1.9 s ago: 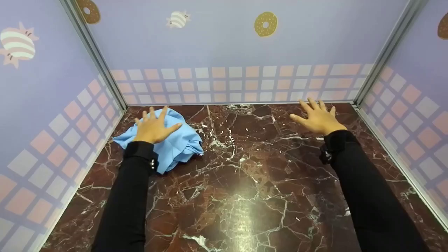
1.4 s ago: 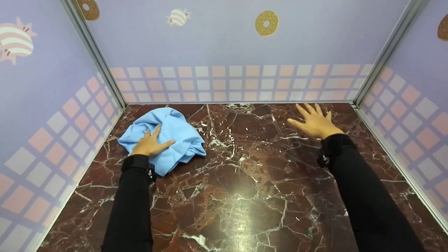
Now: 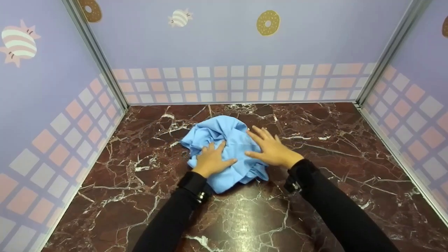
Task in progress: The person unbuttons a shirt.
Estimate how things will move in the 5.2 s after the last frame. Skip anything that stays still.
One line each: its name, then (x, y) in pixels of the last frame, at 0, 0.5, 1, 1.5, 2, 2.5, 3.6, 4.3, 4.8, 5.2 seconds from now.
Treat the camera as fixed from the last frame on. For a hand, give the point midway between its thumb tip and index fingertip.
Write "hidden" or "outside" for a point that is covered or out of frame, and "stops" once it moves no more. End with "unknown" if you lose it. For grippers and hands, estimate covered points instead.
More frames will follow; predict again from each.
light blue button-up shirt: (226, 151) (237, 158) (237, 164) (241, 164) (244, 162) (249, 161) (250, 172) (248, 170) (245, 168) (242, 165)
left hand: (229, 146) (246, 158) (231, 143) (230, 154) (228, 159) (225, 156) (222, 157) (242, 157) (241, 155) (249, 181)
right hand: (244, 139) (250, 163) (253, 164) (262, 155) (250, 152) (261, 142) unknown

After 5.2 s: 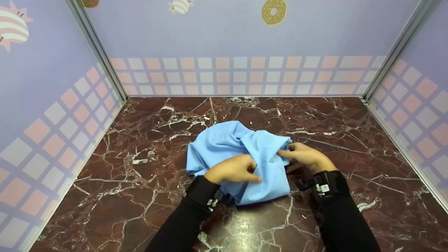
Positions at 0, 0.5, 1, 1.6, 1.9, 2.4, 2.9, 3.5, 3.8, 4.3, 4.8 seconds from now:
light blue button-up shirt: (244, 159) (243, 154) (249, 163) (252, 165) (249, 163) (247, 156) stops
left hand: (251, 176) (231, 128) (205, 128) (225, 147) (203, 131) (180, 129) (159, 135) (220, 144) (218, 154) (226, 154) (224, 160)
right hand: (274, 151) (281, 149) (292, 136) (285, 149) (278, 161) (296, 141) (308, 144) (288, 132) (294, 124) (264, 154) (259, 149)

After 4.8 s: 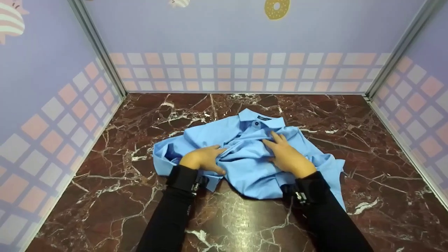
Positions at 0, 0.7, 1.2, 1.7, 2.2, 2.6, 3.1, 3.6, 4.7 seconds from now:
light blue button-up shirt: (251, 154) (250, 137) (248, 128) (248, 129) (249, 129) (247, 128) (246, 129) (245, 129) (247, 147)
left hand: (224, 158) (230, 142) (229, 131) (224, 140) (189, 152) (150, 136) (147, 148) (140, 132) unknown
right hand: (260, 147) (253, 149) (254, 137) (292, 125) (297, 138) (303, 135) (290, 119) (274, 108) (212, 170)

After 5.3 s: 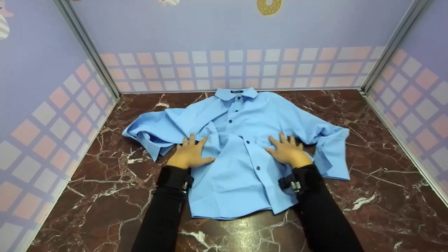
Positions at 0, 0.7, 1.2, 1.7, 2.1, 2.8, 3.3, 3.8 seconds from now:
left hand: (208, 143) (220, 155) (209, 154) (210, 157) unknown
right hand: (265, 138) (264, 149) (258, 156) (270, 143) (275, 139) (253, 148) (246, 162) (247, 165)

